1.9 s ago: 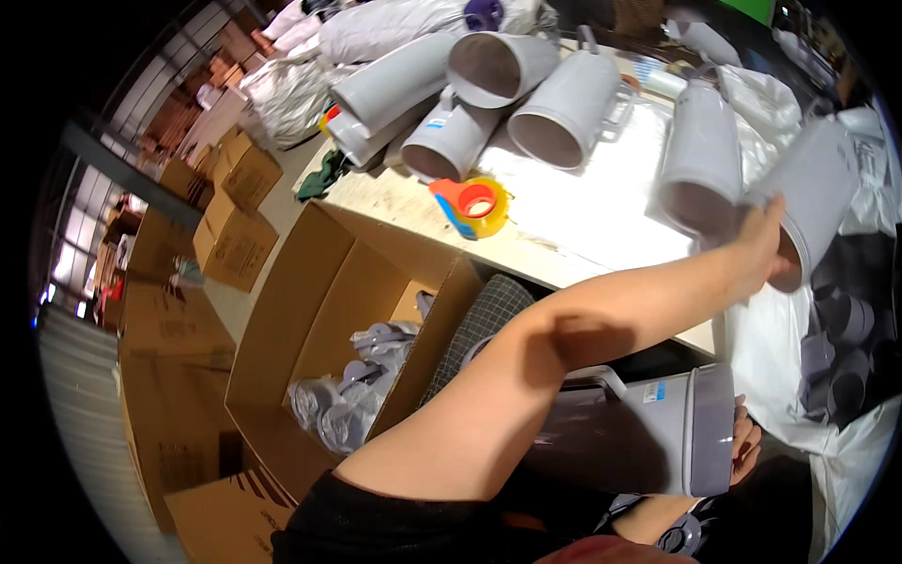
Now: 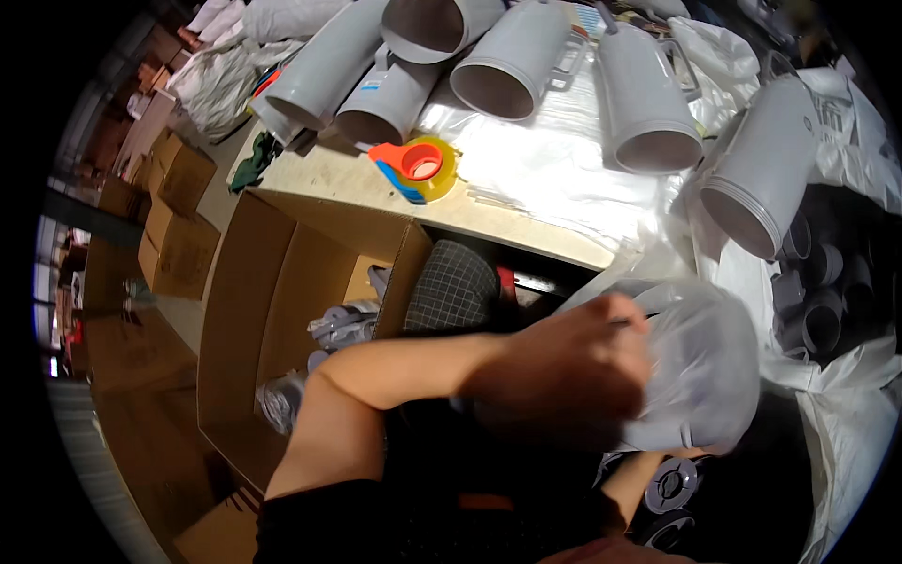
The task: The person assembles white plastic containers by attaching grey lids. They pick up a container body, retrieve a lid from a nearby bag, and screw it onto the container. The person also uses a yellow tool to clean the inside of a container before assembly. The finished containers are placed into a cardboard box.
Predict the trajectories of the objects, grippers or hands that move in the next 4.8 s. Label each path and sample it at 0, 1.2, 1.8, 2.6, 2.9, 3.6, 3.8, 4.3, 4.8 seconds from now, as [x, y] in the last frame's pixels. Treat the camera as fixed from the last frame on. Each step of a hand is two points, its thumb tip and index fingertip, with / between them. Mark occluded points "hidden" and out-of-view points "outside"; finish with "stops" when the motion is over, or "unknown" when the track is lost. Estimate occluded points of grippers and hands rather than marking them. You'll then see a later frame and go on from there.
white jug with grey lid: [641, 384] [326, 400] hidden hidden hidden hidden hidden hidden hidden
white plastic jug body: [764, 162] [764, 162] [665, 332] [523, 278] [558, 219] [580, 320] [583, 320] [596, 357] [636, 417]
grey cup-shaped cap: hidden hidden [834, 331] [834, 331] [774, 308] [757, 398] [704, 397] hidden hidden
grey round screw lid: hidden hidden hidden hidden hidden hidden [713, 498] [697, 493] [862, 399]
clear plastic bag: [676, 352] [326, 400] hidden hidden hidden hidden hidden hidden hidden
left hand: [600, 382]/[607, 377] [287, 353]/[293, 353] [384, 215]/[383, 185] [403, 224]/[426, 212] [417, 208]/[440, 200] [409, 243]/[430, 241] [381, 242]/[399, 231] [583, 237]/[562, 231] [657, 334]/[637, 191]
right hand: [712, 357]/[722, 341] [717, 215]/[729, 224] [794, 306]/[768, 311] [798, 308]/[819, 307] [768, 333]/[782, 335] [732, 410]/[752, 325] [700, 384]/[694, 351] [658, 477]/[688, 478] [733, 391]/[732, 278]

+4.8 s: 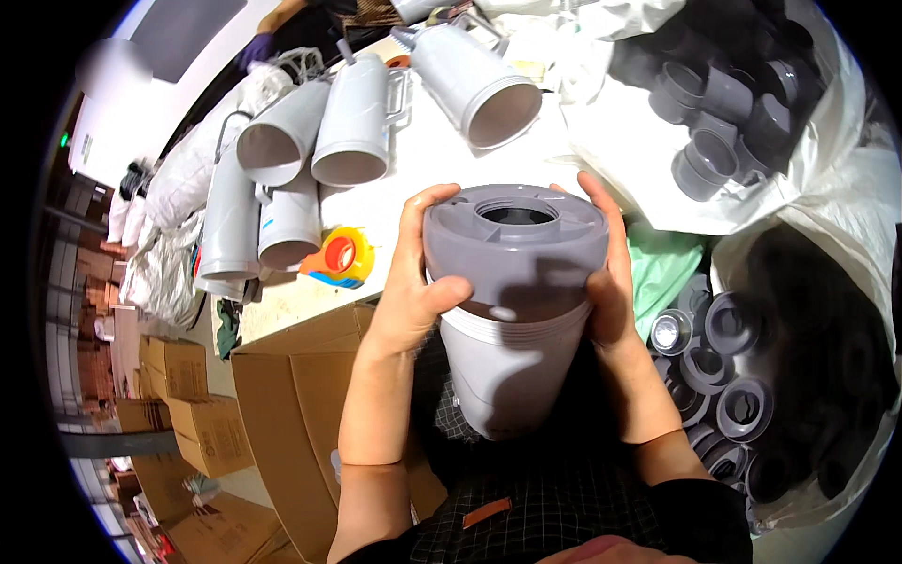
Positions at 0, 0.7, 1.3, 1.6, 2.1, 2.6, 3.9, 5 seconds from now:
white plastic jug body: [510, 360] [504, 354] [580, 357] [566, 326] [560, 328] [559, 340] [321, 441] hidden
white plastic jug body: [472, 85] [472, 85] [472, 85] [472, 85] [472, 85] [472, 85] [472, 85] [548, 303]
grey round screw lid: [516, 243] [484, 257] [657, 291] [636, 249] [620, 243] [632, 266] [289, 425] hidden
clear plastic bag: hidden hidden hidden [495, 198] [476, 191] [516, 202] [322, 433] hidden
left hand: [462, 293]/[448, 180] [515, 292]/[476, 247] [479, 268]/[482, 279] [482, 187]/[475, 188] [437, 160]/[454, 167] [517, 240]/[522, 257] [284, 427]/[287, 422] [506, 285]/[476, 227]
right hand: [608, 281]/[586, 175] [538, 307]/[561, 237] [724, 262]/[696, 278] [673, 192]/[651, 213] [515, 224]/[517, 195] [612, 203]/[611, 204] [420, 378]/[408, 357] [590, 170]/[574, 143]

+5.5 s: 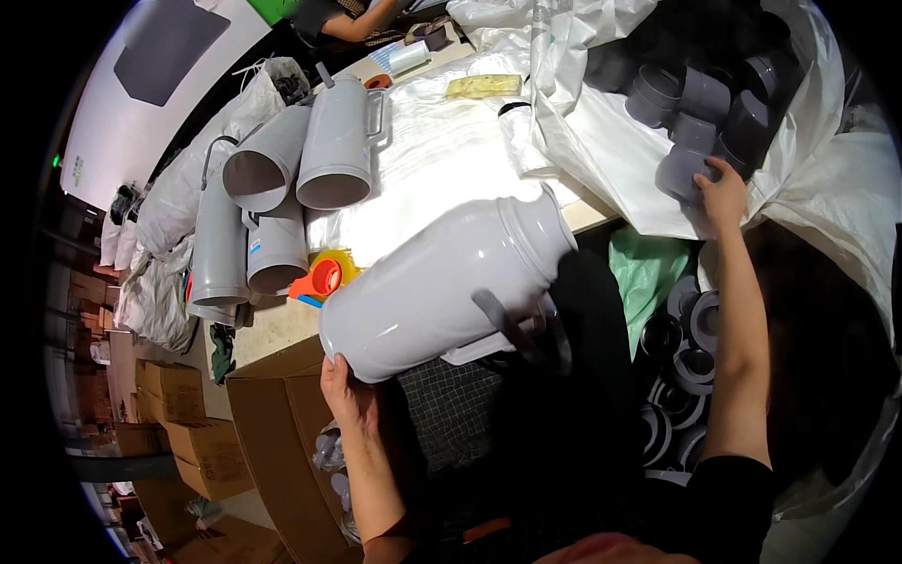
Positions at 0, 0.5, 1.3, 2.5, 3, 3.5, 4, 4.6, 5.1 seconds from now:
white plastic jug body: [444, 286] [456, 298] [488, 332] [506, 367] [504, 387] [511, 375] [563, 369] stops
white plastic jug body: hidden hidden hidden hidden [437, 177] [437, 177] [437, 177] [491, 88] [447, 73]
grey cup-shaped cap: [685, 173] [593, 249] hidden hidden hidden hidden hidden hidden hidden
grey round screw lid: hidden hidden [713, 342] [497, 247] [498, 267] [535, 258] [651, 315] [650, 313] [652, 301]
left hand: [337, 352]/[341, 331] [356, 338]/[369, 325] [432, 256]/[414, 292] [456, 271]/[436, 199] [505, 335]/[446, 242] [523, 240]/[505, 244] [455, 351]/[444, 330] [482, 145]/[490, 144] [474, 202]/[467, 205]
right hand: [700, 177]/[712, 158] [645, 238]/[615, 194] [694, 352]/[697, 331] [585, 256]/[566, 199] [517, 341]/[559, 237] [521, 303]/[544, 248] [708, 282]/[696, 302] [710, 266]/[692, 286] [535, 249]/[517, 245]

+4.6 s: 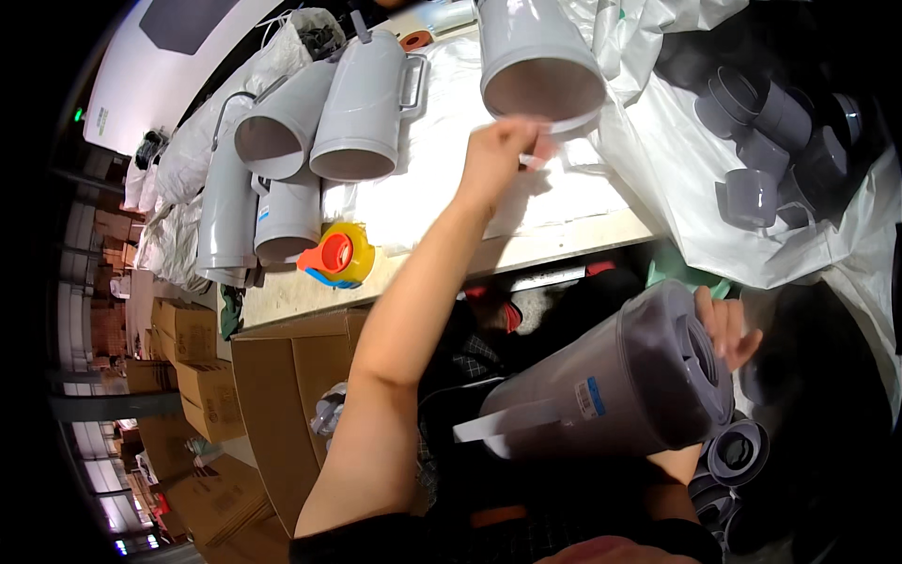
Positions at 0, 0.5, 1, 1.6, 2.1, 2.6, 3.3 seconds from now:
white plastic jug body: [581, 398] [576, 400] [573, 398] [568, 371] [497, 301] [300, 397] [323, 390]
white plastic jug body: [538, 59] [489, 37] stops
grey round screw lid: [679, 364] [686, 360] [661, 361] [670, 324] [437, 177] [269, 373] hidden
clear plastic bag: hidden [507, 207] [509, 184] [632, 235] [501, 285] [296, 393] [323, 390]
left hand: [520, 128]/[529, 128] [504, 190]/[497, 191] [491, 173]/[505, 187] [559, 282]/[556, 280] [481, 479]/[488, 467] [281, 377]/[286, 370] [255, 290]/[234, 300]
right hand: [758, 330]/[732, 344] [565, 268]/[546, 254] [536, 245]/[547, 215] [751, 259]/[747, 248] [529, 414]/[524, 381] [386, 406]/[384, 391] [501, 404]/[494, 399]

